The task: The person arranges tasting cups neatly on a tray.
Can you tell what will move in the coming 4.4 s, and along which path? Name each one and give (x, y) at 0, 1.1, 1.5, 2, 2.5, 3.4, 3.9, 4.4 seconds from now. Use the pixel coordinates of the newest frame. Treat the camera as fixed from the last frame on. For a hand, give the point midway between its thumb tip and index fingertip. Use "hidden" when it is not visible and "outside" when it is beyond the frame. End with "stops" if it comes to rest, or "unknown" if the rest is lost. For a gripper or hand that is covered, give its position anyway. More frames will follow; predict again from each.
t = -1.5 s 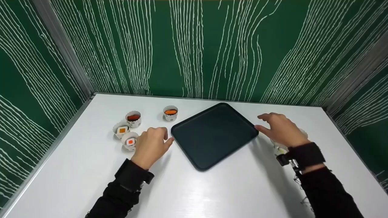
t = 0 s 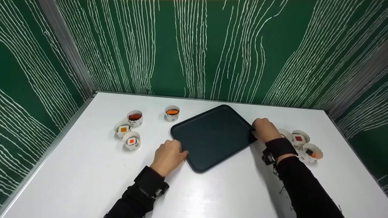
dark rectangular tray: (213, 137) (212, 142) (212, 145) (213, 149) (215, 154) (218, 160) stops
left hand: (190, 154) (183, 149) (179, 147) (180, 147) (180, 149) (181, 155) stops
right hand: (262, 131) (261, 141) (262, 151) (265, 164) (267, 172) (272, 180) stops

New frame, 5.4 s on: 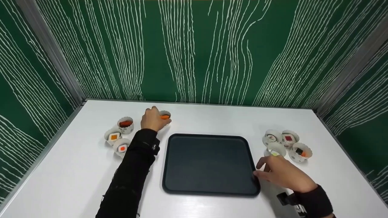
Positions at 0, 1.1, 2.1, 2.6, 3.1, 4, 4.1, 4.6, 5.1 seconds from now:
paper cup with orange-topped sushi: (164, 117) (165, 117) (186, 124) (205, 141) (218, 154) (228, 166) (228, 166) (229, 165) (234, 167)
left hand: (172, 114) (173, 116) (194, 122) (215, 141) (228, 154) (237, 166) (237, 166) (232, 164) (233, 165)
right hand: (262, 172) (261, 169) (259, 157) (260, 149) (255, 151) (243, 162) (242, 163) (241, 164) (239, 165)

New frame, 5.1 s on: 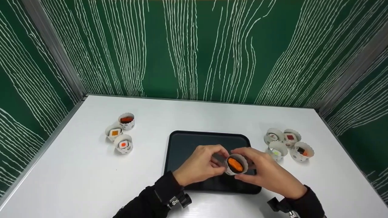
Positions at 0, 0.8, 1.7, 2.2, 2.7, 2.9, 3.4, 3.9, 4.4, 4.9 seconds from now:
paper cup with orange-topped sushi: (236, 165) (236, 166) (225, 154) (211, 145) (195, 140) (191, 138) (182, 137) stops
left hand: (234, 163) (233, 165) (208, 159) (195, 161) (193, 163) (193, 163) (192, 161) (191, 160) (190, 159) (189, 158)
right hand: (240, 163) (239, 166) (229, 153) (215, 144) (200, 139) (194, 137) (185, 134) (184, 133) (188, 133) (204, 135)

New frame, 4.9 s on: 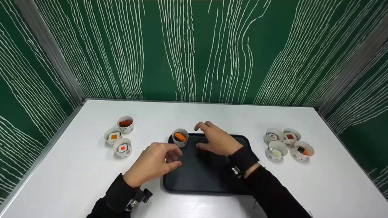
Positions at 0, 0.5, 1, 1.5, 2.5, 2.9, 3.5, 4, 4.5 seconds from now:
left hand: (188, 160) (184, 149) (170, 136) (152, 123) (137, 114) (134, 119) (136, 120) stops
right hand: (203, 136) (225, 147) (229, 155) (233, 157) (238, 157) stops

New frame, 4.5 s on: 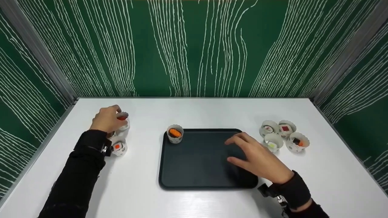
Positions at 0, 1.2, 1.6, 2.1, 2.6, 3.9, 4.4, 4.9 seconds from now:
paper cup with red roe sushi: (122, 120) (152, 120) (168, 128) (189, 143) (204, 151) (214, 155) (219, 154) (221, 154)
left hand: (131, 116) (163, 117) (180, 126) (202, 142) (216, 148) (220, 151) stops
right hand: (234, 150) (235, 149) (235, 150) (235, 150) (232, 151) (229, 154) stops

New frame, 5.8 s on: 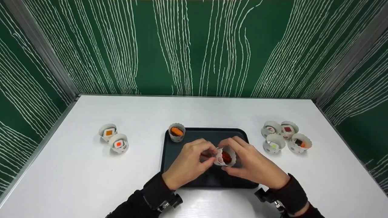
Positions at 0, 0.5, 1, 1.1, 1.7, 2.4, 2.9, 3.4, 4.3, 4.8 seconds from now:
paper cup with red roe sushi: (225, 157) (223, 157) (220, 149) (216, 146) (204, 139) (196, 135) stops
left hand: (225, 156) (219, 153) (203, 137) (198, 134) (187, 125) (184, 123) (184, 123) (185, 124) (190, 129) (198, 135)
right hand: (229, 157) (228, 157) (225, 148) (222, 145) (208, 138) (200, 132) (199, 131) (200, 130) (211, 127) (216, 132)

